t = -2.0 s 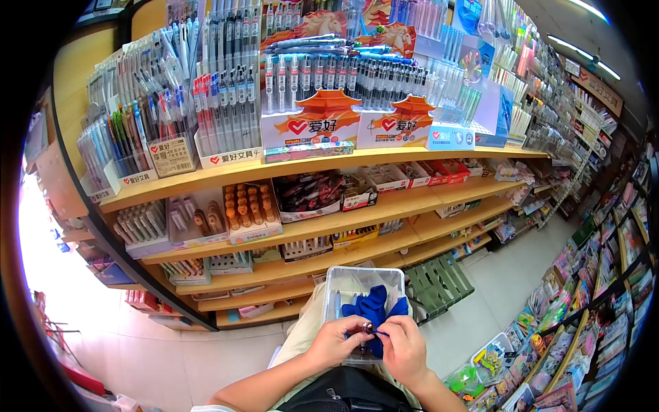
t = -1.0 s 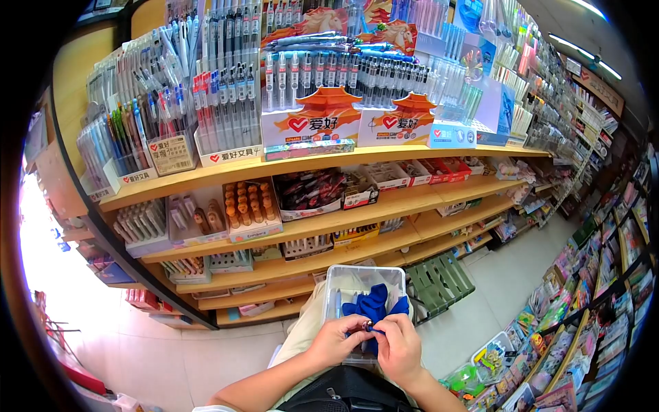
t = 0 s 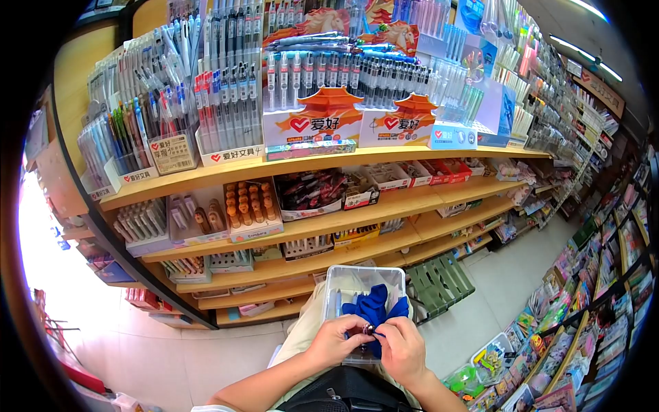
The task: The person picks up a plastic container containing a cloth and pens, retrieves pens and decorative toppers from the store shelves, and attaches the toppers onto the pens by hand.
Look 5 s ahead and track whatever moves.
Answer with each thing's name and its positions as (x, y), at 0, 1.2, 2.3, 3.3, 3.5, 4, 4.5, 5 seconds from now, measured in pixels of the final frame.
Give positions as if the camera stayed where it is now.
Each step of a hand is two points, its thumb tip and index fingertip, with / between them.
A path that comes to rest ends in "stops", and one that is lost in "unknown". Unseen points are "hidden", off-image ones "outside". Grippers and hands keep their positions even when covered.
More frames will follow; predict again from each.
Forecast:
blue cloth: (374, 308) (390, 320) (411, 306) (396, 317) (393, 322) (397, 321) (388, 324) (389, 319)
blue pen with dark metallic topper: (368, 331) (310, 81) (412, 52) hidden hidden hidden hidden hidden
blue pen with dark metallic topper: hidden hidden hidden hidden hidden hidden (365, 303) (379, 300)
left hand: (370, 337)/(369, 329) (331, 91)/(329, 77) (407, 58)/(408, 46) (394, 262)/(398, 261) (339, 313)/(345, 310) (332, 319)/(343, 318) (348, 298)/(355, 299) (384, 286)/(391, 290)
right hand: (381, 335)/(381, 330) (362, 346)/(361, 340) (382, 346)/(378, 343) (421, 309)/(419, 307) (430, 306)/(429, 305) (453, 271)/(452, 269) (421, 285)/(415, 287) (419, 286)/(419, 285)

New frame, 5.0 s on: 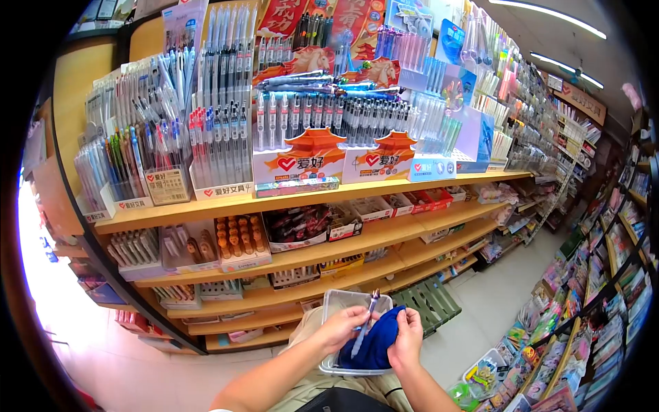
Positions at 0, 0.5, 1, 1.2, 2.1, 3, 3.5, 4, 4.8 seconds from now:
blue cloth: (375, 342) (367, 342) (366, 343) (367, 344) (366, 347) (364, 349) stops
blue pen with dark metallic topper: (364, 325) (354, 345) (357, 345) (356, 346) (354, 343) (358, 338) (363, 347) (366, 342) (338, 311)
left hand: (368, 312)/(375, 315) (364, 327)/(366, 327) (364, 334)/(369, 333) (364, 333)/(369, 334) (361, 325)/(363, 332) (364, 328)/(365, 325) (366, 334)/(364, 330) (363, 327)/(364, 319) (337, 284)/(334, 279)
right hand: (402, 311)/(402, 310) (379, 318)/(383, 317) (372, 325)/(379, 323) (375, 324)/(383, 323) (376, 328)/(386, 326) unknown

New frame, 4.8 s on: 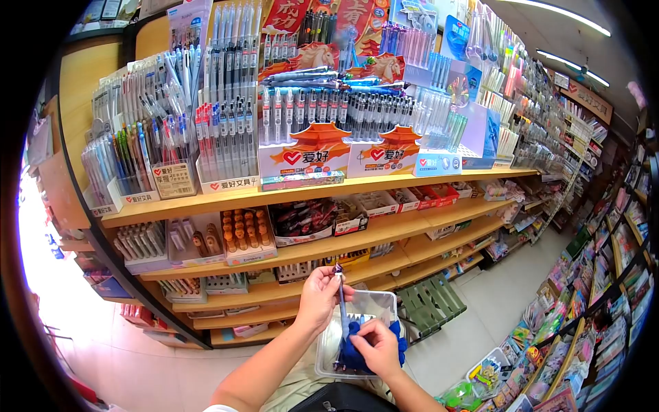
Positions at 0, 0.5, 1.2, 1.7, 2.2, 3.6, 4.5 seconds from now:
blue pen with dark metallic topper: (342, 304) (351, 301) (348, 308) (363, 322) (350, 314) (366, 303) (357, 332)
left hand: (340, 277)/(339, 272) (348, 275)/(351, 271) (338, 274)/(346, 282) (359, 290)/(370, 295) (346, 283)/(356, 283) (360, 285)/(369, 288) (355, 330)/(363, 332)
right hand: (354, 336)/(362, 335) (353, 340)/(362, 337) (354, 340)/(363, 337) (363, 332)/(371, 330) (372, 326)/(381, 325) (369, 331)/(376, 328) (377, 334)/(380, 330)

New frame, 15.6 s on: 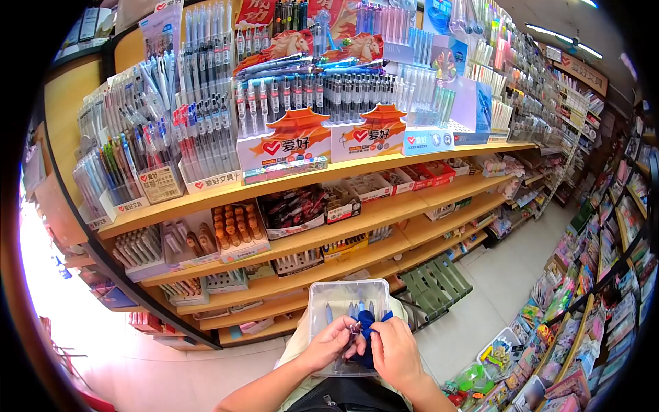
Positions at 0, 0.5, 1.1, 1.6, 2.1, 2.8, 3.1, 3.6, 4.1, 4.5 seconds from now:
right hand: (374, 336)/(375, 328) (373, 339)/(373, 335) (378, 343)/(374, 336) (376, 338)/(375, 334) (375, 343)/(375, 340) (381, 337)/(382, 332) (374, 340)/(375, 335) (372, 343)/(376, 342) (377, 337)/(381, 334) (371, 341)/(373, 337)

